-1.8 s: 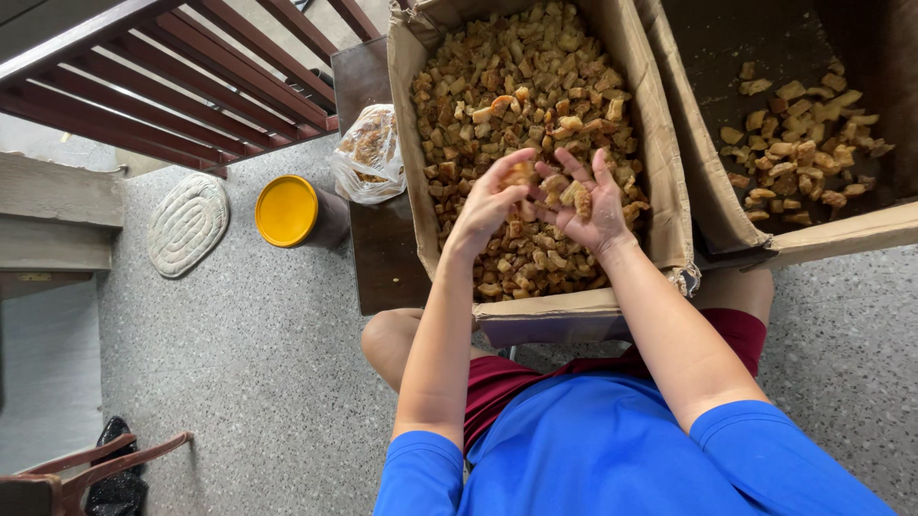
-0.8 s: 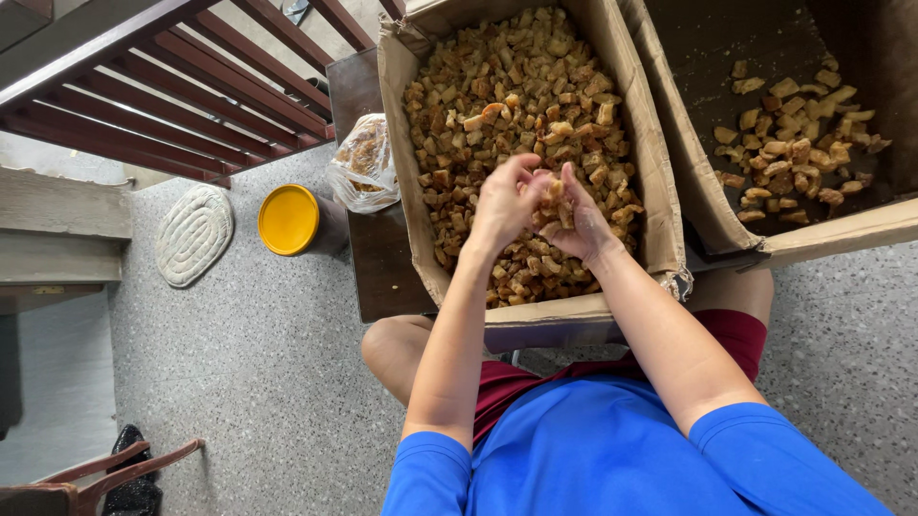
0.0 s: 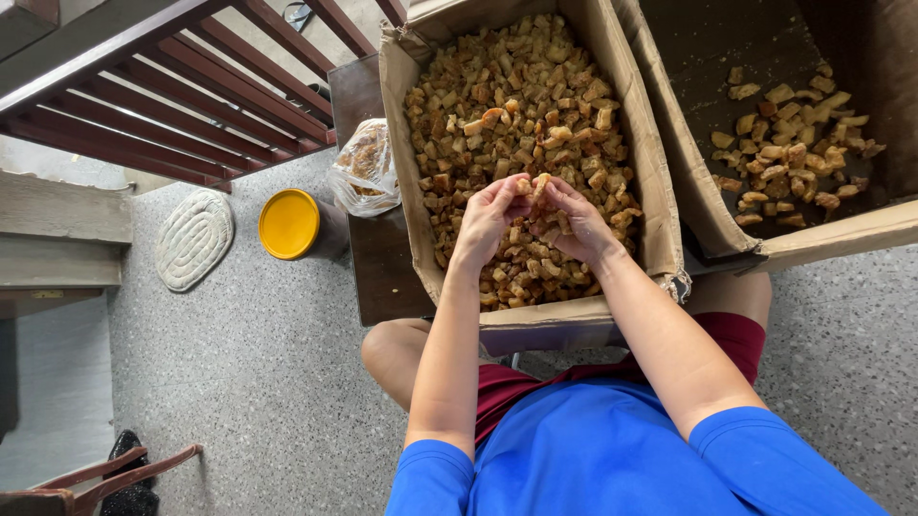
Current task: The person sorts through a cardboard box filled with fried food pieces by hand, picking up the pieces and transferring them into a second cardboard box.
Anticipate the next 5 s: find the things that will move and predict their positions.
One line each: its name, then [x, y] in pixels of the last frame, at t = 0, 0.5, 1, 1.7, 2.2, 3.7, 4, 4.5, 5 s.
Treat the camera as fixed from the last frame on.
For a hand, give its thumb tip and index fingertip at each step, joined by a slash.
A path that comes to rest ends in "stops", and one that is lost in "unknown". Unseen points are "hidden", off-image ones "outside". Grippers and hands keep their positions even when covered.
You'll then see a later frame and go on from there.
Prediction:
handful of golden fried food pieces: [545, 209] [581, 181] [579, 183] [559, 202] [564, 197] [566, 200] [561, 203] [562, 194] [792, 112]
left hand: [511, 180]/[527, 176] [533, 217]/[520, 178] [516, 252]/[504, 225] [533, 173]/[544, 160] [518, 180]/[527, 161] [544, 183]/[566, 159] [541, 172]/[550, 136] [461, 210]/[455, 195] [493, 214]/[479, 200]
right hand: [552, 182]/[538, 181] [608, 153]/[585, 151] [609, 157]/[590, 151] [595, 159]/[551, 165] [602, 160]/[559, 158] [593, 157]/[548, 170] [578, 164]/[547, 165] [574, 169]/[561, 166] [873, 79]/[813, 90]

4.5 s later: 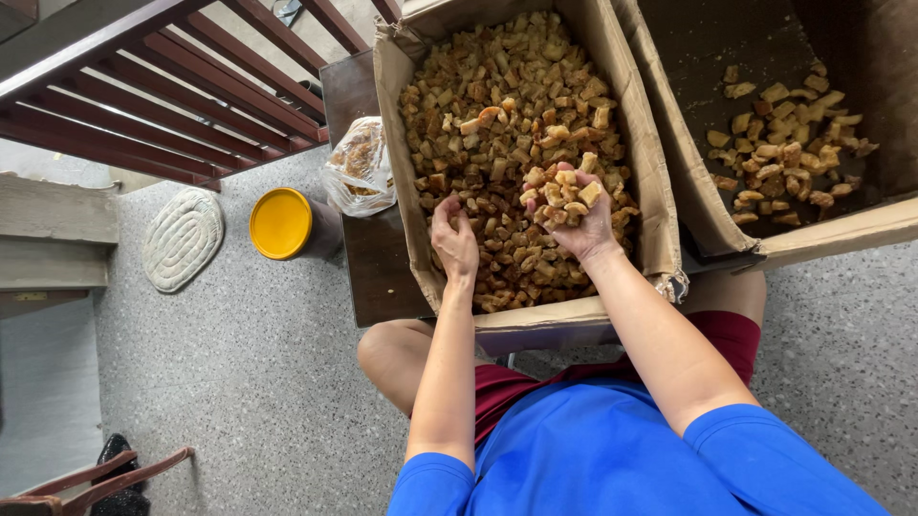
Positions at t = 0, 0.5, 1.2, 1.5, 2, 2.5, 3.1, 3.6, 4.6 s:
handful of golden fried food pieces: [562, 193] [792, 112] hidden hidden hidden hidden hidden hidden hidden
handful of golden fried food pieces: hidden hidden hidden hidden [529, 199] [539, 201] [544, 204] [547, 200] [571, 199]
left hand: [459, 209]/[453, 194] [492, 213]/[477, 199] [540, 311]/[500, 257] [521, 300]/[508, 256] [489, 192]/[491, 177] [498, 170]/[514, 166] [535, 163]/[540, 148] [503, 195]/[513, 184] [485, 232]/[475, 194]
right hand: [575, 168]/[561, 166] [874, 79]/[814, 90] [571, 289]/[570, 224] [560, 279]/[536, 227] [565, 179]/[543, 157] [591, 164]/[543, 169] [588, 166]/[544, 166] [599, 168]/[554, 163] [605, 164]/[567, 154]

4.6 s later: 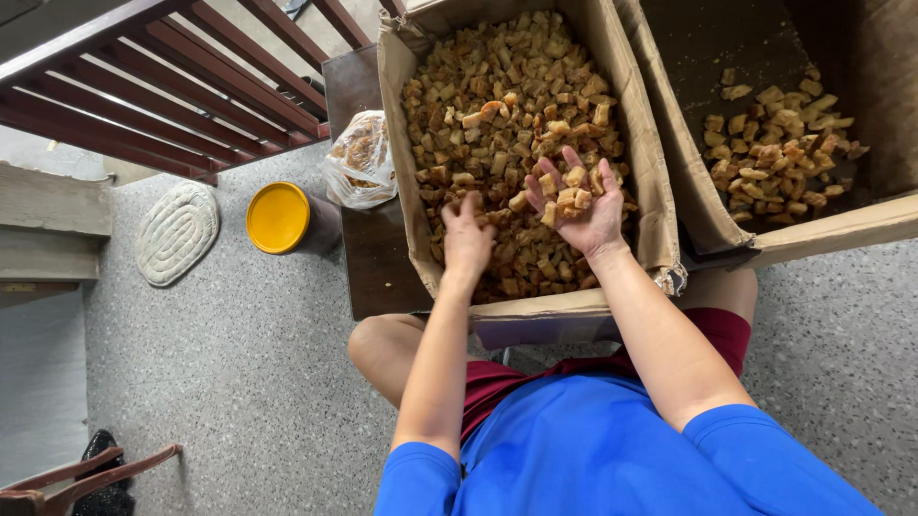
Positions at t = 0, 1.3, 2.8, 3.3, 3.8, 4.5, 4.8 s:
left hand: [485, 227]/[476, 190] [566, 223]/[567, 202] [543, 195]/[543, 195] [542, 193]/[545, 175] [505, 206]/[473, 185] [526, 229]/[483, 202] [543, 245]/[504, 199]
right hand: [605, 160]/[568, 150] [591, 159]/[555, 156] [557, 181]/[543, 169] [576, 173]/[556, 165] [587, 167]/[557, 160] [798, 90]/[847, 54] [553, 154]/[580, 113]

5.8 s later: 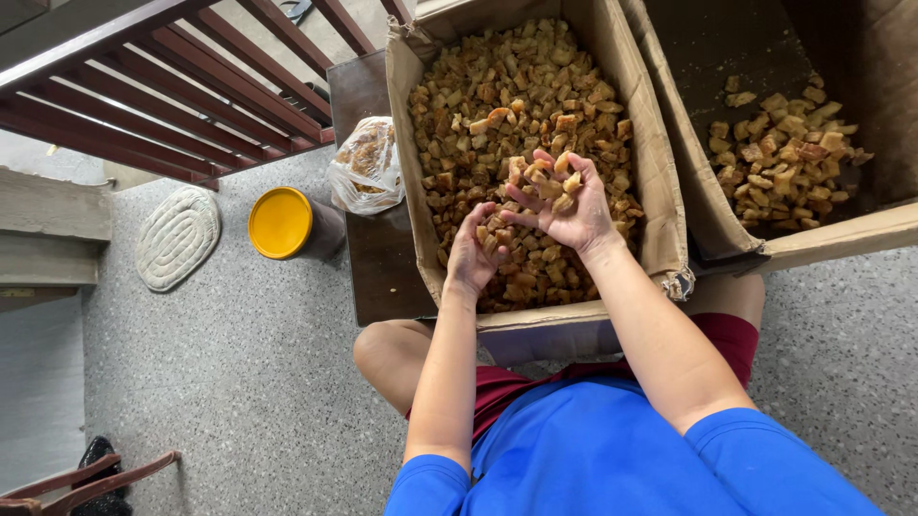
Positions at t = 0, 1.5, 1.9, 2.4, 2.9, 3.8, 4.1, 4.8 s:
handful of golden fried food pieces: [545, 183] [579, 194] [565, 198] [551, 208] [541, 221] [552, 205] [542, 219] [535, 226]
left hand: [478, 207]/[491, 203] [535, 211]/[524, 183] [507, 225]/[500, 204] [516, 202]/[508, 190] [517, 197]/[522, 187] [493, 202]/[503, 183] [490, 196]/[511, 193] [514, 193]/[506, 209]
right hand: [572, 156]/[538, 154] [605, 166]/[581, 160] [581, 167]/[559, 164] [570, 174]/[537, 181] [537, 199]/[524, 199] [569, 176]/[540, 175] [556, 184]/[531, 189] [523, 211]/[512, 205]

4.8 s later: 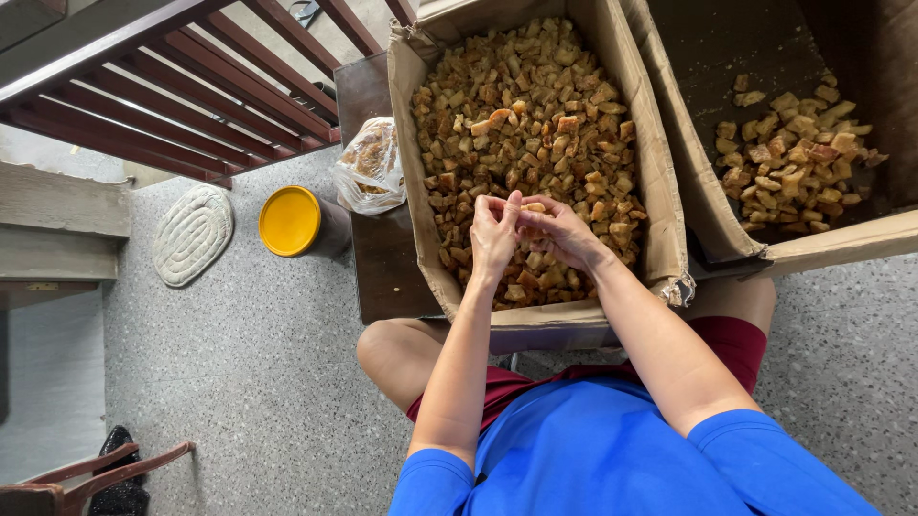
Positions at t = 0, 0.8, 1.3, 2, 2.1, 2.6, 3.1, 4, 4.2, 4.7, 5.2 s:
handful of golden fried food pieces: [538, 226] [560, 204] [555, 203] [547, 214] [545, 213] [560, 204] [640, 155] hidden hidden hidden hidden
left hand: [516, 193]/[509, 209] [536, 186]/[535, 167] [504, 191]/[511, 176] [533, 198]/[536, 188] [527, 192]/[537, 187] [537, 201]/[537, 179] [491, 206]/[473, 197] [547, 244]/[517, 202] [541, 255]/[515, 215] [488, 211]/[483, 191] [482, 205]/[491, 191]
right hand: [526, 211]/[516, 205] [575, 172]/[543, 170] [576, 175]/[546, 172] [549, 187]/[530, 186] [551, 188]/[531, 187] [577, 176]/[539, 171] [658, 125]/[647, 128] [570, 236]/[579, 195] [582, 255]/[587, 203] [558, 181]/[530, 168] [598, 168]/[552, 167]

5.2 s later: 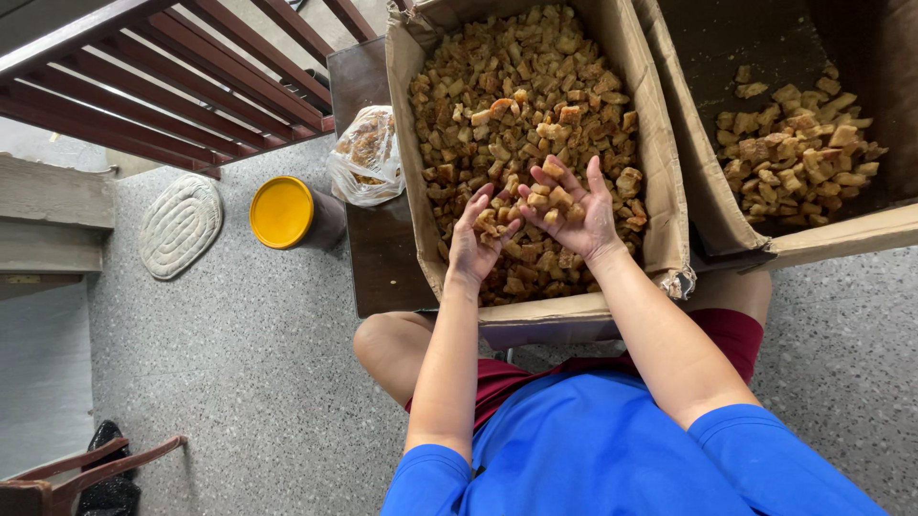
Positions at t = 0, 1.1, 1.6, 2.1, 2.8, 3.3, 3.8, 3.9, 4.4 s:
handful of golden fried food pieces: [538, 205] [547, 198] [553, 199] [558, 202] hidden hidden hidden hidden hidden
left hand: [481, 199]/[490, 184] [501, 154]/[538, 154] [482, 168]/[493, 158] [516, 208]/[496, 190] [571, 256]/[563, 202] [517, 223]/[513, 212] [526, 212]/[526, 198] [533, 216]/[529, 201] [514, 203]/[522, 205]
right hand: [599, 161]/[552, 161] [588, 164]/[537, 163] [587, 163]/[547, 162] [583, 161]/[554, 164] [768, 115]/[787, 92] [597, 200]/[591, 183] [545, 192]/[527, 204] [547, 195]/[526, 203] [546, 208]/[528, 201]

